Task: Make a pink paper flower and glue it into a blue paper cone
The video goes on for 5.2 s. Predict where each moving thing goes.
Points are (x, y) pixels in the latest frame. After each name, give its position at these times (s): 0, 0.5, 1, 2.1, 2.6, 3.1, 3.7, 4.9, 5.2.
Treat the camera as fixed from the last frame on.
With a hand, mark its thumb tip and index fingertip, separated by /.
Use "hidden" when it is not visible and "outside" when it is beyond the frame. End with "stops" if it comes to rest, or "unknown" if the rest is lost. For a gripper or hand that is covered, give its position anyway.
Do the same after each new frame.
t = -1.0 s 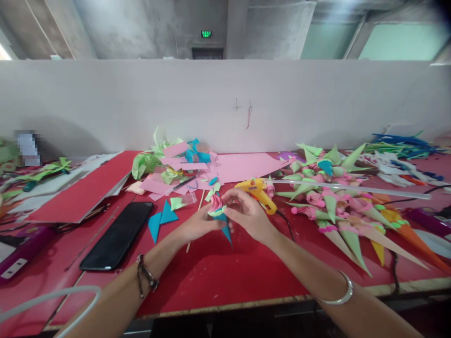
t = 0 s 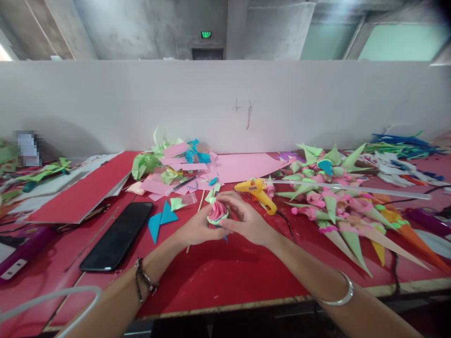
pink paper flower in blue cone: (218, 215) (210, 202) (215, 215) (220, 221) (220, 221) (215, 217) (209, 205) (203, 205) (203, 202)
left hand: (226, 230)/(227, 216) (222, 207)/(217, 197) (231, 221)/(229, 210) (235, 231)/(233, 218) (237, 230)/(234, 224) (232, 227)/(227, 219) (218, 206)/(218, 184) (205, 190)/(207, 182) (206, 189)/(202, 182)
right hand: (220, 222)/(214, 201) (220, 216)/(222, 185) (217, 226)/(213, 225) (218, 230)/(219, 235) (218, 232)/(217, 233) (216, 237)/(221, 238) (214, 235)/(219, 242) (213, 232)/(218, 244) (213, 229)/(220, 243)

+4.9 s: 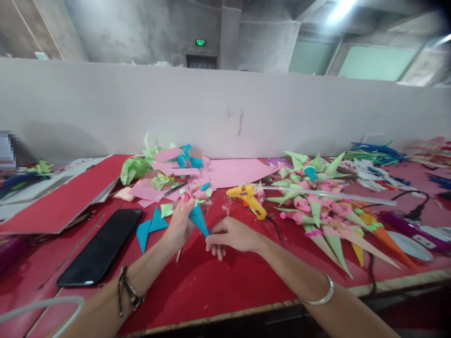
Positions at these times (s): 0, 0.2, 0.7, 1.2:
left hand: (197, 197)/(199, 190) (198, 197)/(194, 189) (196, 200)/(191, 183) (200, 203)/(198, 194)
right hand: (205, 240)/(209, 253) (205, 237)/(211, 251) (206, 234)/(205, 245) (205, 230)/(206, 239)

